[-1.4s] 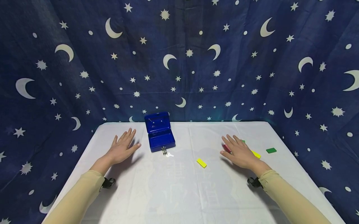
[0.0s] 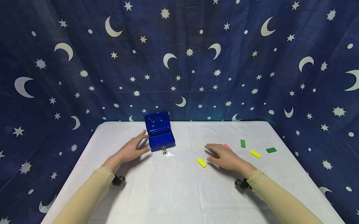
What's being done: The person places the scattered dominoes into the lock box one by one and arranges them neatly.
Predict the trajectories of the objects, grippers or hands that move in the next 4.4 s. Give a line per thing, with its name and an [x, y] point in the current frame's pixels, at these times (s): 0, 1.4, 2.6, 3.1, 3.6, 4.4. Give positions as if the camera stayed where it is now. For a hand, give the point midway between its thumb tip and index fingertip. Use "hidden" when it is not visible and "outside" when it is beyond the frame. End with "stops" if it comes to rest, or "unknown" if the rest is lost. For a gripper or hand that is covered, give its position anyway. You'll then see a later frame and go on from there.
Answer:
yellow domino: [201, 162] [201, 162] [201, 163] [200, 162] [194, 153] [173, 139]
right hand: [208, 153] [204, 163] [203, 164] [202, 164] [196, 155] [174, 140]

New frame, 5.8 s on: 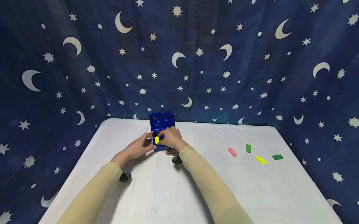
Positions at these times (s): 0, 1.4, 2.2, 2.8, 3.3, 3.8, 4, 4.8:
right hand: [159, 141] [157, 141] [167, 136] [183, 134] [200, 136] [215, 140] [220, 141] [234, 150]

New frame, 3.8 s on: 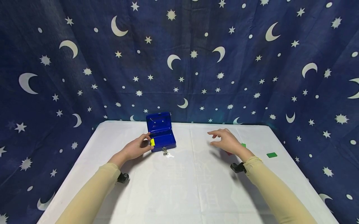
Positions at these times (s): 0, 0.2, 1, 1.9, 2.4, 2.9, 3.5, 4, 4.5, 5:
right hand: [211, 139] [216, 140] [230, 149] [229, 151] stops

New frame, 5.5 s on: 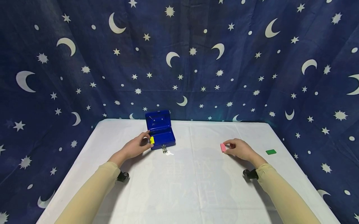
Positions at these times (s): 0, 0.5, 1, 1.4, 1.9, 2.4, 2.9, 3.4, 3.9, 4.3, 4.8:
pink domino: [223, 147] [218, 142] [210, 140] [203, 138] [191, 137] [181, 136] [173, 135] [166, 133] [160, 133] [158, 135] [156, 138]
right hand: [226, 149] [221, 143] [212, 141] [205, 139] [194, 138] [184, 137] [175, 136] [168, 134] [161, 134] [159, 136] [157, 138]

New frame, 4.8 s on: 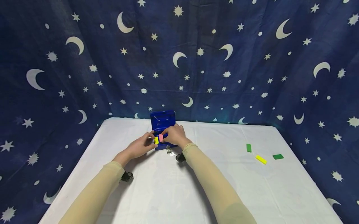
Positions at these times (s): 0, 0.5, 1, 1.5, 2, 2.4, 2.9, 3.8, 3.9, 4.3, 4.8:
right hand: [162, 139] [162, 139] [161, 140] [161, 140] [161, 139] [164, 136] [173, 132] [202, 134] [208, 136] [230, 139] [245, 143]

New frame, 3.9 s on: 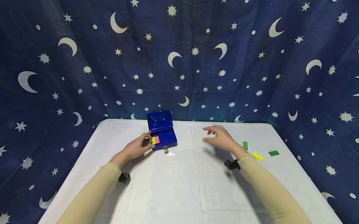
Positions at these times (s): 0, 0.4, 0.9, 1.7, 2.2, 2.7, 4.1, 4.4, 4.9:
green domino: [245, 145] [245, 145] [245, 145] [245, 145] [246, 145] [246, 145] [246, 145] [245, 145] [239, 141]
right hand: [205, 135] [226, 138] [241, 141] [249, 146] [249, 146] [249, 146] [249, 147] [248, 146] [242, 142]

